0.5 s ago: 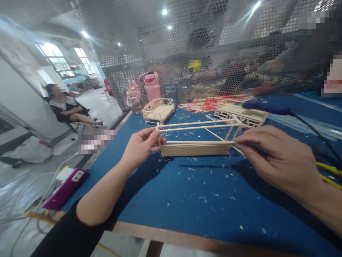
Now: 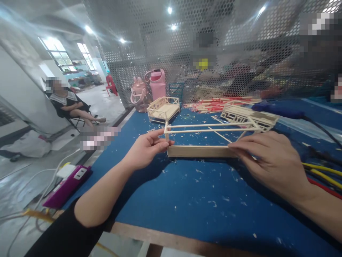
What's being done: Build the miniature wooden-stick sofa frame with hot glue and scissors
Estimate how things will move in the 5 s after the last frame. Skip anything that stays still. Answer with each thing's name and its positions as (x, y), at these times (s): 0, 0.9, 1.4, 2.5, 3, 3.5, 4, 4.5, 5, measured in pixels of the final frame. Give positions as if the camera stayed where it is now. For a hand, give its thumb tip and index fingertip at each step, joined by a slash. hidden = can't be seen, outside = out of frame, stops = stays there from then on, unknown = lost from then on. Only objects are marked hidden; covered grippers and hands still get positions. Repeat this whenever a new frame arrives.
long miniature wooden sofa frame: (204, 141) (200, 137) (199, 136) (188, 139) stops
thin wooden stick: (203, 146) (208, 138) (208, 140) (229, 119) (213, 154) (204, 171) (199, 168) stops
scissors with red and yellow handles: (315, 175) (315, 175) (315, 175) (315, 175) (315, 175) (306, 169) (317, 190) (273, 181) (276, 183)
left hand: (172, 144)/(170, 131) (182, 141)/(170, 136) (183, 141)/(170, 135) (164, 132)/(161, 132) (256, 147)/(249, 163) (255, 162)/(250, 181) (240, 148)/(241, 160) (239, 148)/(248, 158) (244, 154)/(257, 162)
right hand: (235, 147)/(229, 147) (286, 137)/(275, 134) (247, 141)/(245, 145) (283, 122)/(279, 128) (268, 147)/(262, 151) (307, 171)/(309, 165) (315, 199)/(281, 166) (284, 208)/(248, 165) (258, 182)/(262, 180)

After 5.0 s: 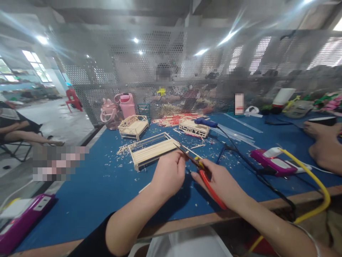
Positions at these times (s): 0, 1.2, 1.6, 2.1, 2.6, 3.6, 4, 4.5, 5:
long miniature wooden sofa frame: (153, 151) (153, 151) (153, 151) (153, 151) (153, 151) (164, 153) (166, 152) (164, 151) (160, 152)
thin wooden stick: (160, 171) hidden (167, 173) (174, 177) (187, 139) (182, 130) (172, 122) (167, 152) (164, 157)
scissors with red and yellow handles: (202, 170) (199, 171) (209, 167) (222, 156) (230, 156) stops
left hand: (182, 155)/(190, 159) (186, 155)/(193, 161) (192, 160)/(193, 169) (190, 172)/(197, 156) (140, 137)/(139, 130) (146, 151)/(144, 151) (148, 151)/(143, 150) (141, 155)/(138, 155) (141, 163)/(140, 158)
right hand: (192, 172)/(196, 170) (200, 176)/(197, 172) (204, 171)/(207, 174) (216, 150)/(228, 153) (190, 140)/(195, 147) (192, 137)/(195, 141) (195, 137)/(191, 140) (192, 155)/(189, 154) (187, 156)/(185, 154)

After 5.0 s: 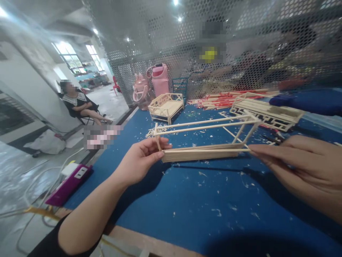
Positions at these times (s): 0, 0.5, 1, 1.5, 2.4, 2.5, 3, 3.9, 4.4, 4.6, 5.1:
long miniature wooden sofa frame: (202, 143) (200, 142) (197, 141) (192, 137) (192, 137) (192, 138) (192, 137) (186, 137) stops
thin wooden stick: (206, 150) (200, 147) (198, 145) (202, 141) (201, 141) (200, 141) (202, 141) (234, 115) (232, 181) (241, 190) (213, 196)
scissors with red and yellow handles: (278, 140) (278, 140) (278, 140) (278, 140) (278, 140) (278, 140) (278, 140) (278, 140) (278, 140) (278, 140) (319, 162)
left hand: (170, 153)/(169, 144) (168, 153)/(168, 142) (170, 148)/(169, 146) (168, 147)/(165, 149) (171, 147)/(164, 151) (170, 147)/(162, 154) (170, 147)/(159, 156) (167, 136)/(161, 132) (210, 155)/(212, 152) (300, 190)/(288, 210) (249, 162)/(263, 173)
right hand: (259, 158)/(247, 151) (246, 148)/(237, 146) (237, 145)/(229, 145) (244, 143)/(245, 139) (240, 138)/(243, 143) (241, 139)/(243, 141) (245, 146)/(252, 139) (321, 106)/(299, 128) (279, 159)/(278, 174) (312, 163)/(292, 171) (334, 178)/(320, 146)

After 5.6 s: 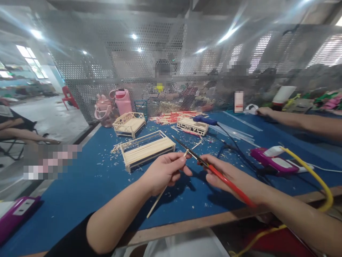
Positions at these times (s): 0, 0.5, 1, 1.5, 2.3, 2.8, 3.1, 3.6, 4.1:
thin wooden stick: (167, 184) (167, 183) (169, 178) hidden hidden hidden hidden (163, 172) hidden
scissors with red and yellow handles: (208, 167) (206, 170) (209, 170) (208, 165) (207, 165) (206, 164) (206, 166) (208, 175) (204, 167)
left hand: (192, 158)/(192, 159) (196, 160)/(194, 162) (190, 160)/(194, 173) (192, 162)/(191, 182) (194, 162)/(196, 174) (192, 161)/(197, 177) (187, 166)/(198, 166) (185, 165)/(188, 177) (187, 160)/(189, 168)
right hand: (200, 176)/(197, 168) (195, 178)/(204, 162) (196, 176)/(197, 168) (198, 179)/(201, 160) (194, 185)/(198, 160) (193, 186)/(198, 163) (194, 180)/(202, 162) (207, 177)/(211, 179) (198, 176)/(202, 173)

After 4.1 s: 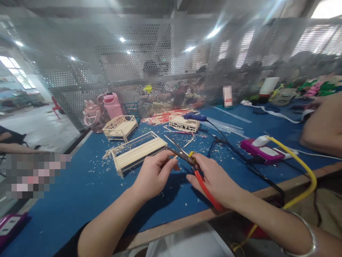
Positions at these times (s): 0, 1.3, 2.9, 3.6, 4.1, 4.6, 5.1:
long miniature wooden sofa frame: (139, 153) (139, 153) (153, 152) stops
thin wooden stick: hidden (151, 173) (119, 158) (112, 160) (110, 159) stops
scissors with red and yellow handles: (194, 165) (212, 155) (203, 149) stops
blue hot glue gun: (195, 116) (195, 116) (214, 143) (209, 160) (209, 158) stops
left hand: (175, 160)/(178, 167) (169, 164)/(172, 171) (129, 156)/(129, 163) (122, 155)/(126, 164) unknown
right hand: (189, 175)/(192, 171) (212, 161)/(225, 156) (208, 153)/(207, 150) (212, 168)/(203, 154) (211, 166)/(202, 153) (212, 166)/(204, 153) (209, 165)/(203, 154)

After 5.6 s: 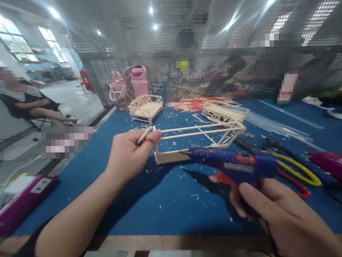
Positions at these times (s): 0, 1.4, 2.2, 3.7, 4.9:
thin wooden stick: (144, 136) (146, 133) (143, 133) (193, 128) (199, 145)
blue hot glue gun: (238, 164) (205, 160) (338, 102) (234, 106) (234, 106)
right hand: (230, 180)/(238, 208) (204, 167)/(199, 185) (305, 119)/(296, 143) (237, 116)/(231, 118) (236, 141)/(233, 146)

